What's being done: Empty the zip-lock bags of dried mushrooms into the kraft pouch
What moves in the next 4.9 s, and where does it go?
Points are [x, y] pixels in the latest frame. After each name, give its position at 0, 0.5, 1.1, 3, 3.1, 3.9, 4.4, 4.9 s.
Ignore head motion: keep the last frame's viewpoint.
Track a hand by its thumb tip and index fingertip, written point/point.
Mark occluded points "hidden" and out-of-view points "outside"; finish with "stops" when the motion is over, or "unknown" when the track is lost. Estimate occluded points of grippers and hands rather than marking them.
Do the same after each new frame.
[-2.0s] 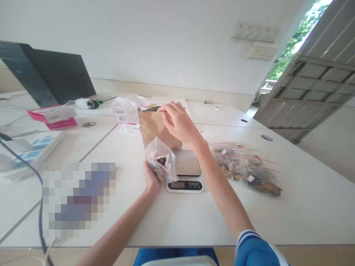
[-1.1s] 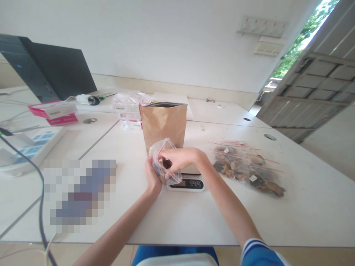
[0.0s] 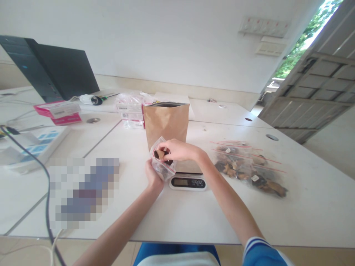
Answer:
clear zip-lock bag: [161, 160] [162, 159] [164, 158] [167, 159] [169, 159] [162, 158] [162, 155] [160, 150]
handful of dried mushrooms: [163, 154] [166, 147] [178, 123] hidden hidden hidden hidden hidden
handful of dried mushrooms: hidden hidden hidden [174, 165] [175, 165] [170, 166] [165, 169] [163, 163]
right hand: [164, 161]/[164, 159] [168, 153]/[167, 153] [176, 127]/[176, 126] [177, 169]/[169, 169] [176, 172]/[174, 169] [170, 170]/[169, 164] [167, 172]/[163, 162] [163, 168]/[156, 156]

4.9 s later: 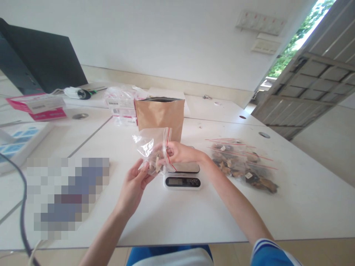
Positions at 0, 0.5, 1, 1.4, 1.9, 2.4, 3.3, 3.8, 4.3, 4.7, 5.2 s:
clear zip-lock bag: [153, 149] [153, 150] [152, 146] [142, 168] [144, 170] [145, 170] [145, 171] [146, 171] [156, 170] [154, 174] [167, 169]
handful of dried mushrooms: [157, 163] [161, 158] [169, 141] [185, 99] [169, 96] [168, 96] hidden hidden hidden hidden hidden
left hand: [152, 161]/[154, 155] [151, 159]/[155, 156] [155, 158]/[156, 155] [139, 179]/[140, 175] [139, 180]/[139, 176] [140, 180]/[140, 175] [140, 181]/[140, 175] [140, 181]/[141, 176] [143, 182]/[141, 176] [142, 180]/[140, 175] [155, 189]/[150, 180]
right hand: [157, 168]/[149, 155] [155, 168]/[147, 160] [163, 147]/[158, 139] [178, 102]/[178, 89] [164, 98]/[160, 95] [160, 96]/[158, 97] unknown

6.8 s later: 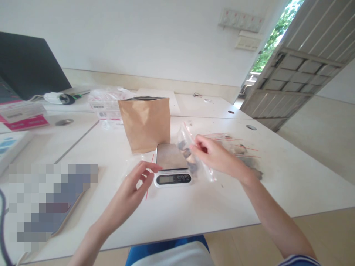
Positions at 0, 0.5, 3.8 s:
clear zip-lock bag: [194, 154] [148, 171] hidden
left hand: [153, 173]/[159, 171] [142, 162]/[149, 166] unknown
right hand: [190, 148]/[201, 154] [141, 167]/[152, 175] [139, 159]/[136, 159]

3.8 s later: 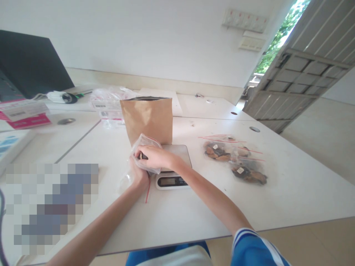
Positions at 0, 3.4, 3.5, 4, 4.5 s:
handful of dark dried mushrooms: hidden [155, 161] [155, 161] [151, 154] [152, 144]
right hand: [140, 160]/[137, 160] [160, 176]/[151, 168] [160, 173]/[152, 168] [153, 161]/[145, 163] [152, 147]/[143, 146]

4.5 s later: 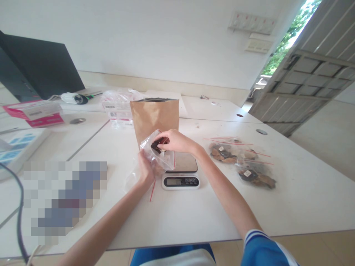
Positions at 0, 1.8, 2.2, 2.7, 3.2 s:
handful of dark dried mushrooms: [159, 144] [149, 147] [156, 139] [164, 86] [159, 93]
left hand: [145, 147]/[153, 143] [143, 150]/[149, 148] [145, 151]/[152, 148] [144, 149]/[150, 150] [145, 149]/[150, 152]
right hand: [159, 147]/[150, 145] [147, 151]/[148, 153] [153, 141]/[148, 143] [161, 86]/[155, 84] [156, 101]/[151, 95]

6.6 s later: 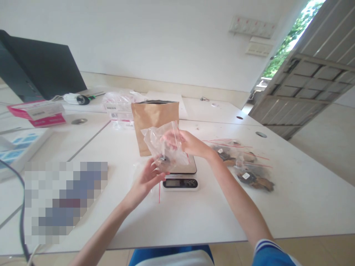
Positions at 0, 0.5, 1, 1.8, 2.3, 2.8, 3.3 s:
clear zip-lock bag: [165, 148] [170, 150] [161, 151] [150, 164] [156, 165] [145, 169] [145, 169]
handful of dried mushrooms: [164, 160] [166, 156] [165, 159] [165, 164] [171, 157] [170, 154] [189, 108]
left hand: [165, 171]/[163, 157] [160, 163]/[161, 160] [153, 163]/[154, 164] [129, 175]/[129, 159] [144, 183]/[147, 167] [129, 185]/[136, 175] [155, 187]/[158, 171]
right hand: [166, 141]/[161, 142] [163, 172]/[155, 159] unknown

